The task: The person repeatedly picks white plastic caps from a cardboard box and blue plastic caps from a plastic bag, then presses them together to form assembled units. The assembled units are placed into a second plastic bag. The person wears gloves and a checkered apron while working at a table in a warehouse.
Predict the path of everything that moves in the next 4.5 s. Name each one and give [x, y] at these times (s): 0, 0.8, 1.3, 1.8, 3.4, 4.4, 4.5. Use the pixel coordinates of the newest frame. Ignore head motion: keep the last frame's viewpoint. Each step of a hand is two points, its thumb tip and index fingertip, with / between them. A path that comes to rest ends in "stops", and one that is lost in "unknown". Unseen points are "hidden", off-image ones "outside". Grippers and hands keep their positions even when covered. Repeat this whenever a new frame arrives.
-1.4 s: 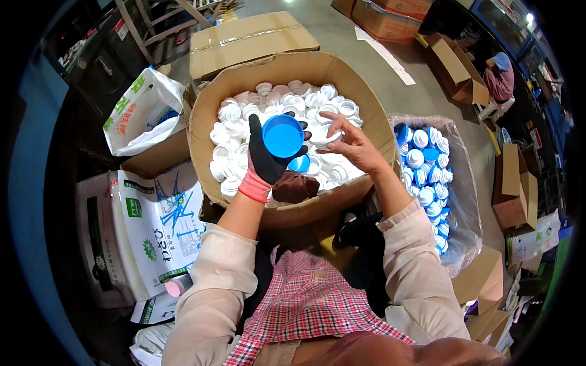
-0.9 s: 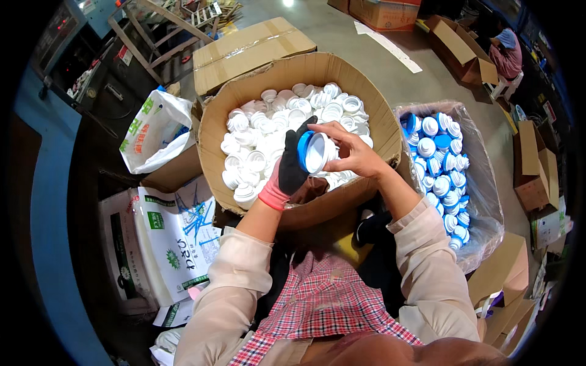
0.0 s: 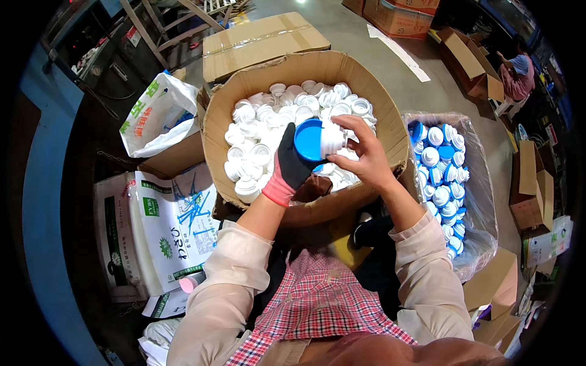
blue plastic cap: [310, 140] [313, 135] [319, 136] [363, 128] hidden hidden hidden
white ribbed plastic cap: [332, 139] [323, 140] [323, 145] [364, 135] hidden hidden hidden
blue plastic cap: [320, 167] [320, 167] [320, 167] [320, 167] [310, 161] [275, 128] [280, 129]
left hand: [309, 138]/[315, 123] [325, 148]/[320, 116] [322, 147]/[326, 121] [304, 136]/[312, 120] [279, 124]/[285, 122] [265, 123]/[284, 111] [270, 125]/[287, 112]
right hand: [332, 159]/[336, 120] [324, 160]/[327, 124] [334, 142]/[329, 126] [381, 134]/[378, 126] [317, 173]/[315, 152] [352, 125]/[346, 118] [360, 118]/[354, 113]

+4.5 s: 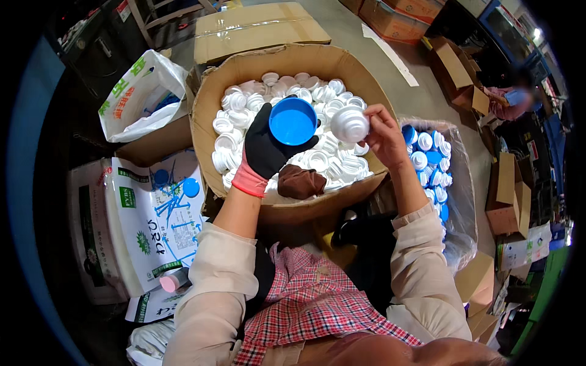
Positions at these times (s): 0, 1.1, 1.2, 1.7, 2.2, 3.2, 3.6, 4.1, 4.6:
blue plastic cap: [293, 122] [320, 136] [317, 134] [317, 141] [323, 141] [341, 139] [346, 144] [345, 154] [427, 166]
white ribbed plastic cap: [350, 124] [348, 147] [345, 142] [331, 144] [329, 144] [335, 144] [338, 150] [338, 159] [410, 165]
left hand: [280, 116]/[296, 104] [303, 127]/[313, 112] [300, 123]/[316, 112] [312, 131]/[324, 116] [330, 153]/[325, 121] [324, 141]/[323, 135] [334, 148]/[331, 139] [331, 156]/[325, 149] [334, 150]/[335, 143]
right hand: [371, 119]/[364, 113] [353, 143]/[338, 136] [349, 155]/[343, 122] [330, 166]/[334, 127] [331, 167]/[333, 129] [340, 154]/[340, 125] [351, 138]/[346, 140] [347, 143]/[343, 139] [405, 178]/[415, 152]

